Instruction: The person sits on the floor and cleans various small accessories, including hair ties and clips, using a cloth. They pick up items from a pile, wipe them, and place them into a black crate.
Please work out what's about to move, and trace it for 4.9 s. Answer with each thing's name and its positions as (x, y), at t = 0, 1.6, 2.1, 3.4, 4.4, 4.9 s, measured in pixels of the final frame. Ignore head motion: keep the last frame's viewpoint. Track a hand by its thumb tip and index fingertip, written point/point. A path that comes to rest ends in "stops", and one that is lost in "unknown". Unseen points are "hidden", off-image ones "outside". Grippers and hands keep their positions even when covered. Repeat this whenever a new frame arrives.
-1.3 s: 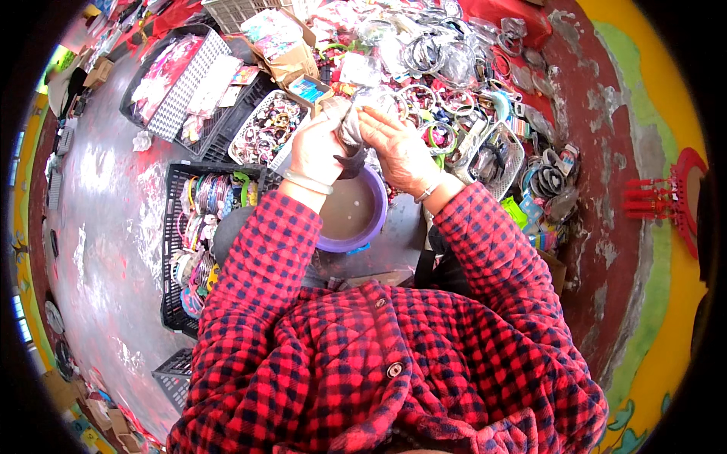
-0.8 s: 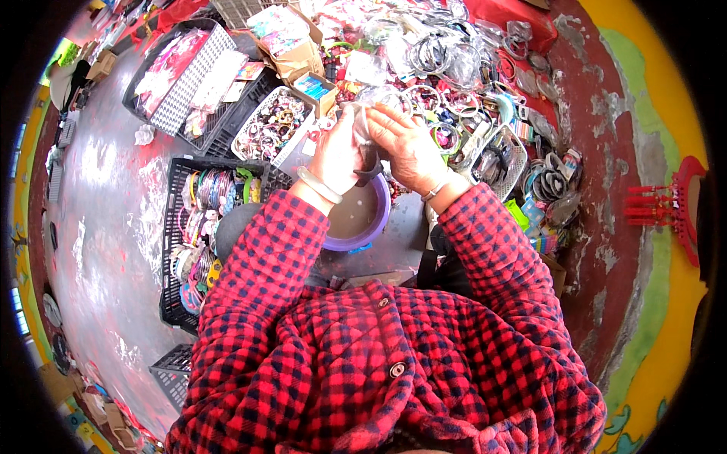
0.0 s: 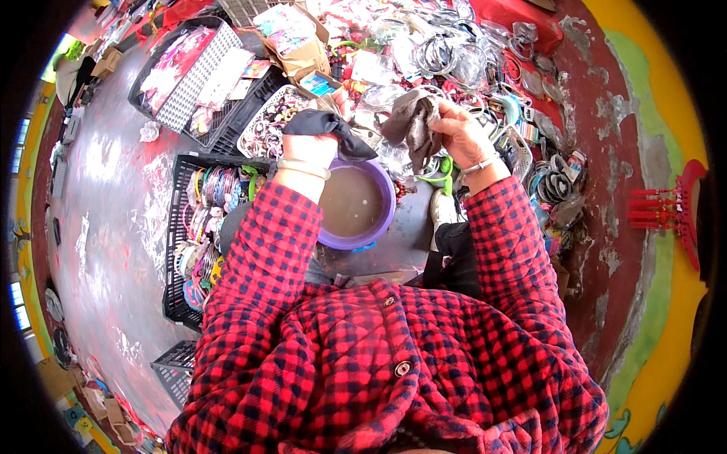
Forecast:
black bow headband: (327, 127) (347, 107) (324, 99) (348, 110) (391, 119) (393, 110)
grey-brown cleaning cloth: (411, 125) (414, 106) (359, 116) (390, 176) (402, 149) (469, 99)
left hand: (307, 101)/(328, 92) (337, 98)/(364, 94) (334, 103)/(356, 94) (354, 110)/(366, 108) (395, 147)/(399, 144) (387, 138)/(393, 138)
right hand: (433, 125)/(417, 104) (420, 107)/(411, 91) (387, 156)/(355, 133) (388, 159)/(379, 153) (405, 115)/(408, 118) (504, 84)/(487, 74)

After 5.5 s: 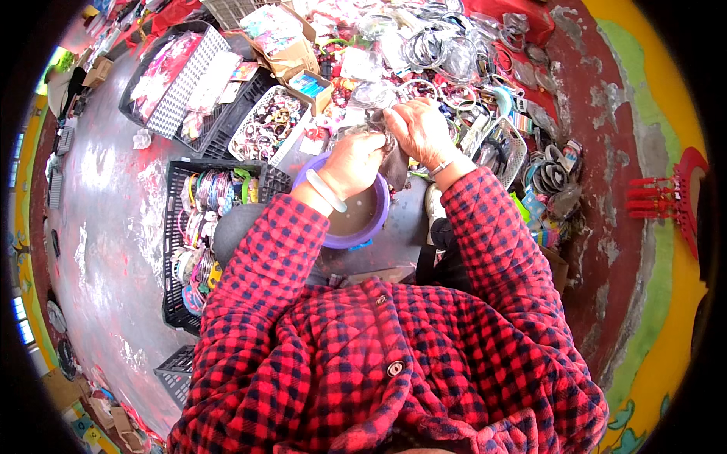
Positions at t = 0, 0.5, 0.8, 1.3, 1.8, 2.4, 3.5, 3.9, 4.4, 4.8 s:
black bow headband: (380, 112) (380, 115) (374, 106) (374, 105) (375, 104) (361, 129) (315, 107) (330, 116) (323, 106) (326, 110)
grey-brown cleaning cloth: (391, 153) (449, 94) (438, 101) (373, 159) (409, 114) (403, 112) (344, 143) (364, 182) (353, 156) (398, 208)
left hand: (379, 150)/(380, 150) (375, 141)/(374, 115) (374, 133)/(372, 100) (376, 142)/(389, 127) (370, 129)/(380, 111) (350, 112)/(369, 107) (332, 106)/(339, 102) (323, 103)/(345, 93) (335, 105)/(353, 96) (320, 94)/(334, 88)
right hand: (387, 119)/(393, 121) (482, 71)/(460, 64) (479, 77)/(454, 67) (374, 136)/(371, 120) (417, 91)/(418, 94) (408, 95)/(406, 84) (359, 149)/(352, 138) (375, 163)/(359, 158) (360, 146)/(355, 138) (377, 195)/(377, 192)

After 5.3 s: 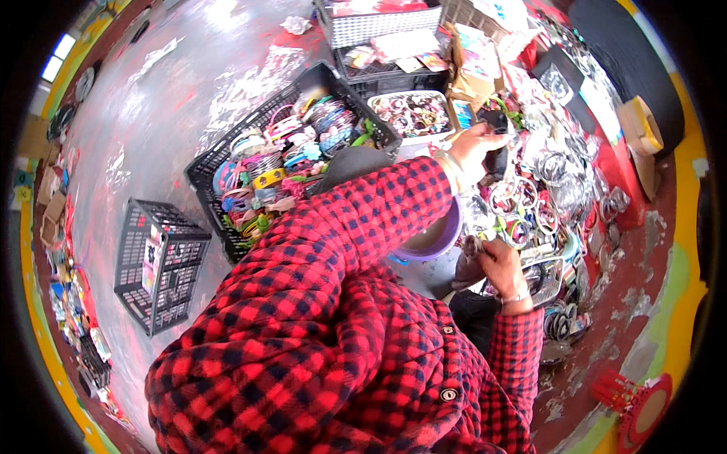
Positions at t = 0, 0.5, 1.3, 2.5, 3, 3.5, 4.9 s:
black bow headband: (494, 141) (328, 99) (203, 161) (214, 165) hidden hidden hidden
grey-brown cleaning cloth: (468, 263) (473, 264) (466, 269) (460, 268) (458, 273) (456, 272) (529, 226)
left hand: (504, 135)/(508, 134) (323, 109)/(335, 103) (197, 177)/(198, 170) (204, 173)/(205, 168) (216, 174)/(218, 176) (220, 181)/(212, 169) (260, 160)/(265, 150)
right hand: (483, 255)/(482, 247) (490, 252)/(487, 248) (485, 252)/(488, 252) (478, 255)/(479, 251) (474, 260)/(475, 261) (472, 260)/(474, 263) (547, 254)/(549, 243)

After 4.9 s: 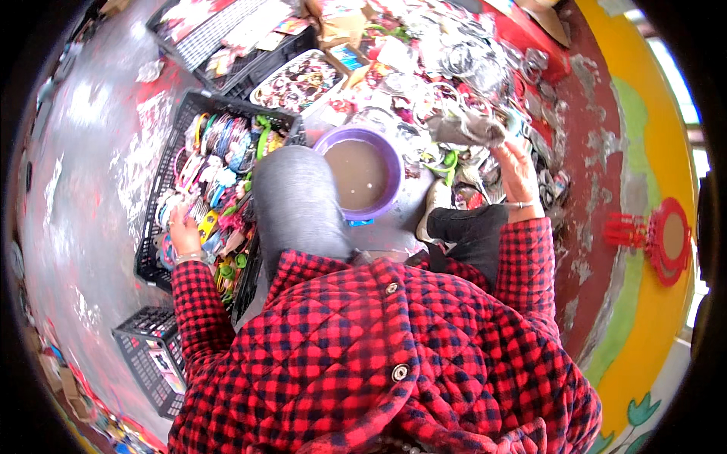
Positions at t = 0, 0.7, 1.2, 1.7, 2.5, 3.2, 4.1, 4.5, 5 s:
grey-brown cleaning cloth: (466, 129) (469, 198) (454, 180) (514, 108) (436, 170) (480, 146) (431, 104) (436, 116) (437, 105)
green leaf-sprout headband: (445, 169) (445, 169) (445, 169) (445, 169) (454, 137) (463, 94) (410, 60) (415, 59) (425, 59)
left hand: (187, 220)/(185, 208) (455, 197)/(477, 166) (438, 197)/(441, 188) (435, 154)/(429, 152) (426, 171)/(421, 169) (442, 107)/(444, 117) (406, 58)/(448, 71) (411, 63)/(447, 76) (412, 63)/(449, 75)
right hand: (499, 147)/(494, 136) (474, 186)/(459, 180) (470, 178)/(460, 174) (532, 104)/(517, 95) (432, 169)/(436, 171) (477, 128)/(480, 132) (428, 117)/(429, 88) (438, 116)/(440, 87) (439, 110)/(442, 86)

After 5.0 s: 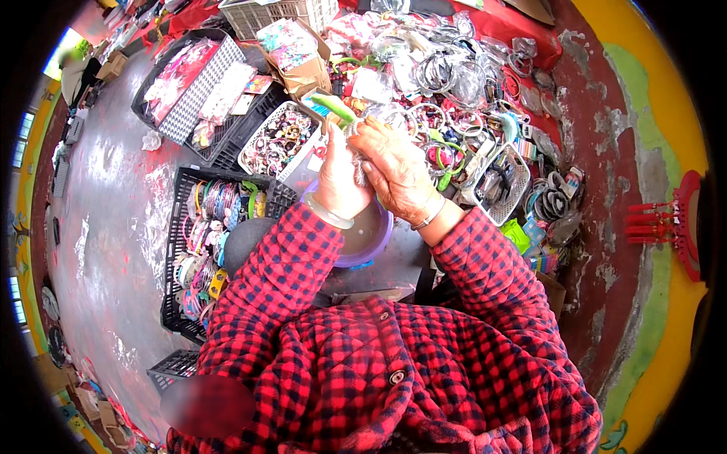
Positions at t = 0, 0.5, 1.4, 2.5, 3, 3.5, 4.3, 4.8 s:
grey-brown cleaning cloth: (360, 161) (352, 139) (420, 140) (394, 175) (400, 135) (401, 133) (422, 123) (443, 120)
green leaf-sprout headband: (341, 111) (312, 117) (321, 138) (383, 125) (351, 114) (337, 144) (356, 140) (402, 138)
left hand: (325, 123)/(376, 117) (316, 113)/(354, 100) (302, 108)/(329, 105) (388, 176)/(397, 173) (371, 146)/(368, 146) (390, 184)/(387, 174) (401, 177)/(391, 173) (391, 176)/(399, 174)
right hand: (368, 164)/(358, 140) (365, 182)/(344, 163) (458, 111)/(444, 105) (390, 146)/(382, 144) (435, 116)/(402, 112) (399, 130)/(411, 105) (417, 115)/(422, 110) (464, 102)/(440, 101)

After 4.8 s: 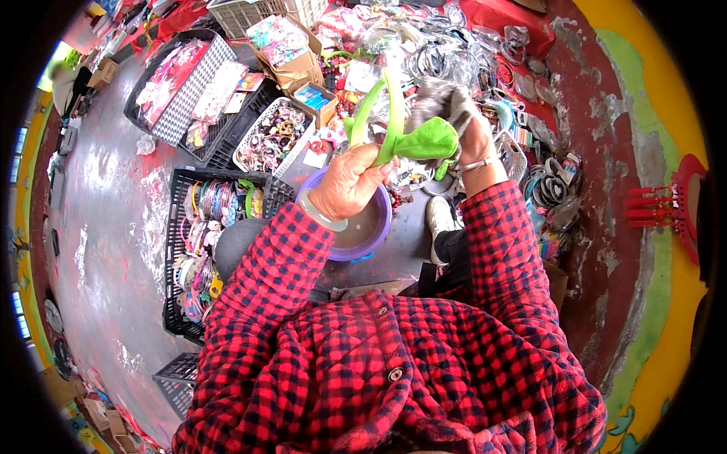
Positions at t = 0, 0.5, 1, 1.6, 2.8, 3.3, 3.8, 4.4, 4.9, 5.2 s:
grey-brown cleaning cloth: (438, 108) (382, 124) (379, 125) (421, 140) (417, 149) (446, 132) (398, 134) (395, 190) (443, 118) (366, 160)
green leaf-sprout headband: (398, 127) (400, 145) (400, 149) (405, 164) (394, 154) (383, 147) (374, 165) (345, 167) (380, 160) (367, 206)
left hand: (388, 165)/(396, 163) (386, 168)/(389, 160) (383, 177)/(393, 164) (396, 192)/(394, 191) (394, 183)/(400, 189) (377, 167)/(388, 174) (374, 152)/(385, 142) (384, 204)/(383, 201) (384, 155)/(396, 145) (388, 172)/(397, 161)
right hand: (458, 89)/(434, 89) (405, 128)/(399, 123) (404, 124)/(392, 123) (450, 102)/(433, 103) (413, 131)/(412, 129) (458, 99)/(456, 93) (405, 131)/(396, 112) (375, 148)/(393, 157) (476, 89)/(460, 84) (376, 173)/(365, 146)

